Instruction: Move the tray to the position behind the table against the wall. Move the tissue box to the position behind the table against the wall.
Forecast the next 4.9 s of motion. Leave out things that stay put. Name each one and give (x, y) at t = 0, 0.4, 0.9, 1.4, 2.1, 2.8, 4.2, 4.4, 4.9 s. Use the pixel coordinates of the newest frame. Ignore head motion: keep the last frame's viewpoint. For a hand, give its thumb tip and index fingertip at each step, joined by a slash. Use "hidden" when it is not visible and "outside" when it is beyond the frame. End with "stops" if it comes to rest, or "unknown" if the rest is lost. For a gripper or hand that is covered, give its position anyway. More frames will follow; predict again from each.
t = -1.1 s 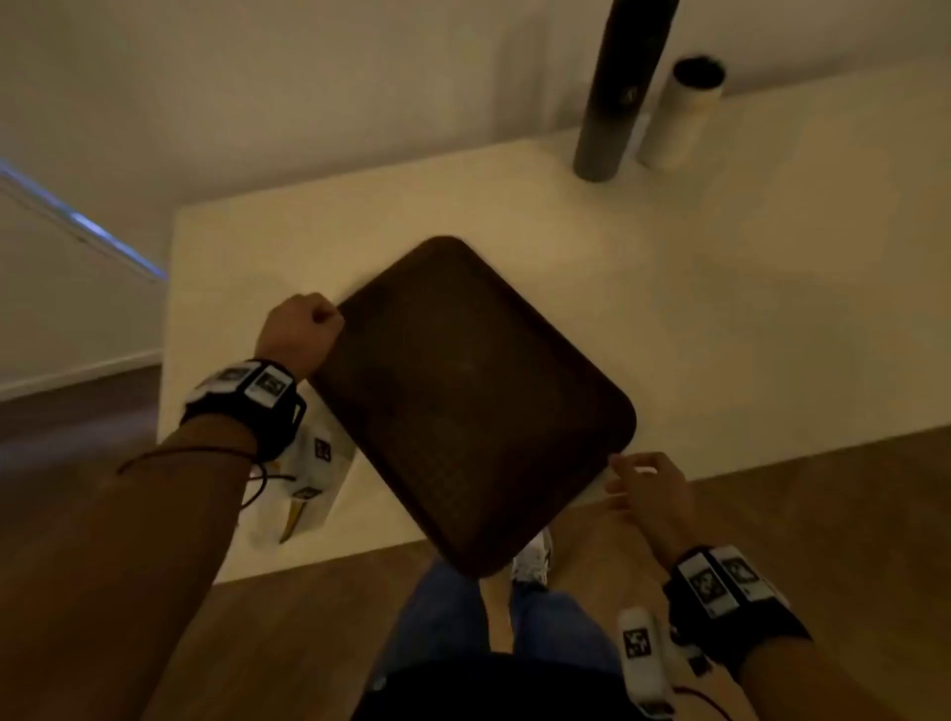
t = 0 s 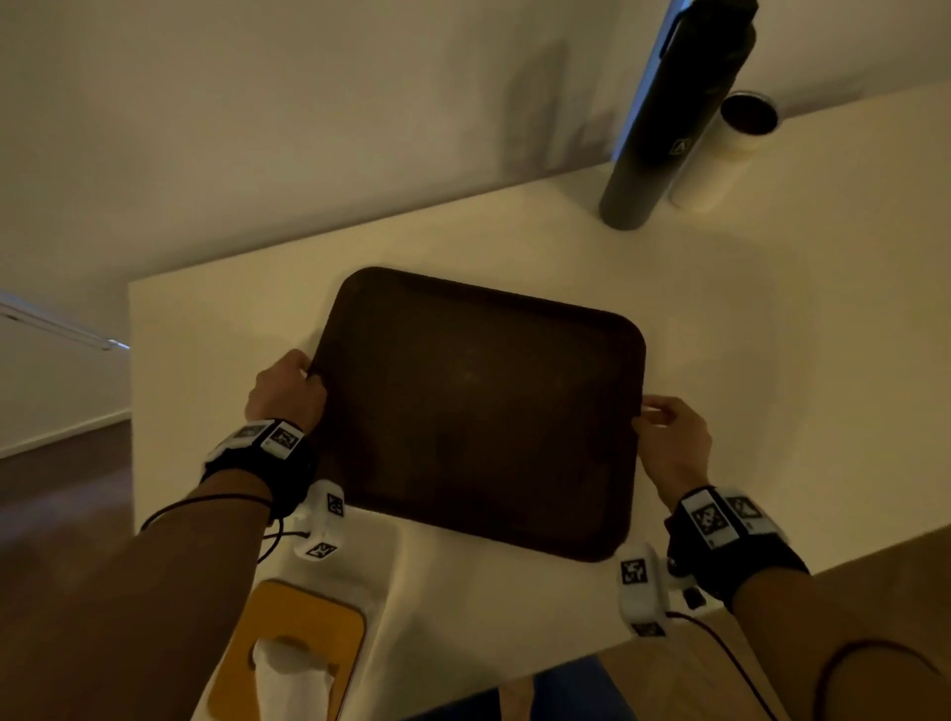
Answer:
brown plastic tray: (478, 412) (467, 349) (460, 313) (459, 298) (460, 298) (472, 286) stops
tissue box with orange lid: (290, 659) (290, 659) (290, 659) (290, 659) (290, 659) (290, 659) (221, 429) (199, 362) (202, 298)
left hand: (315, 380)/(313, 375) (309, 358)/(303, 337) (314, 336)/(307, 321) (314, 325)/(308, 309) (315, 324)/(307, 308) (236, 433)/(239, 441) (93, 452)/(131, 464) (68, 362)/(97, 382) (87, 278)/(110, 304)
right hand: (639, 418)/(640, 401) (621, 311)/(613, 295) (605, 251)/(593, 237) (602, 234)/(590, 218) (601, 233)/(591, 218) (444, 422)/(438, 400) (216, 436)/(208, 431) (178, 355)/(183, 352) (176, 272)/(184, 279)

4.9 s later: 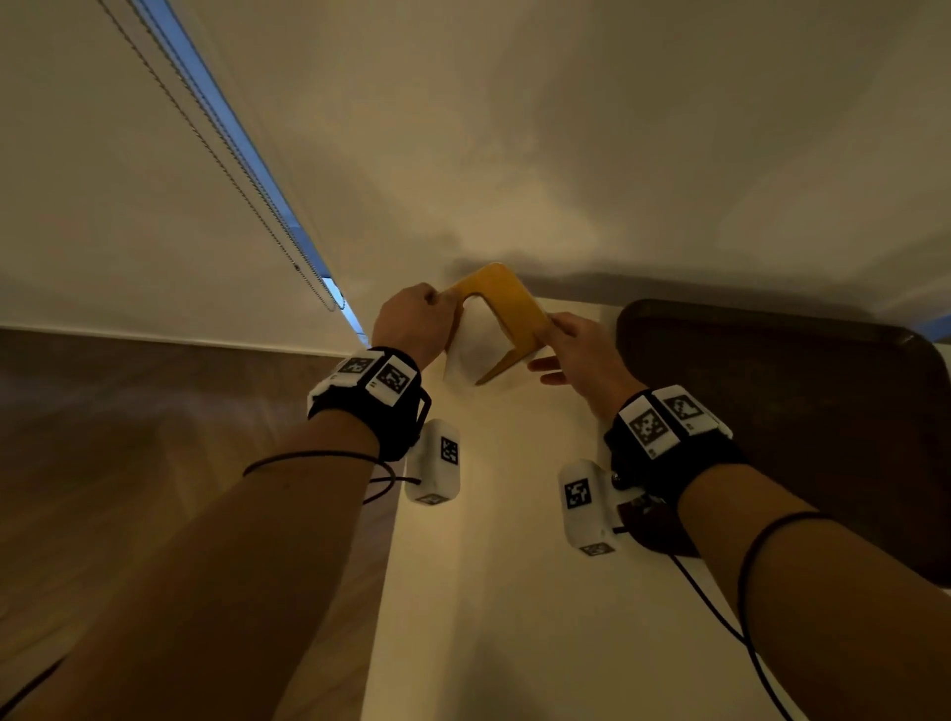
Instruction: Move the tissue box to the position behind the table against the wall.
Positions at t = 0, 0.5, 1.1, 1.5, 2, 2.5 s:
tissue box with orange lid: (492, 323) (496, 321) (492, 322) (499, 308) (496, 301) (494, 295)
left hand: (450, 289)/(442, 313) (441, 298)/(432, 312) (515, 363)/(461, 346) (493, 350)/(458, 327) (468, 336)/(451, 306) (466, 330)/(448, 300)
right hand: (538, 318)/(527, 320) (560, 307)/(560, 307) (544, 306)/(539, 295) (545, 313)/(542, 306) (536, 314)/(539, 299) (536, 308)/(540, 289)

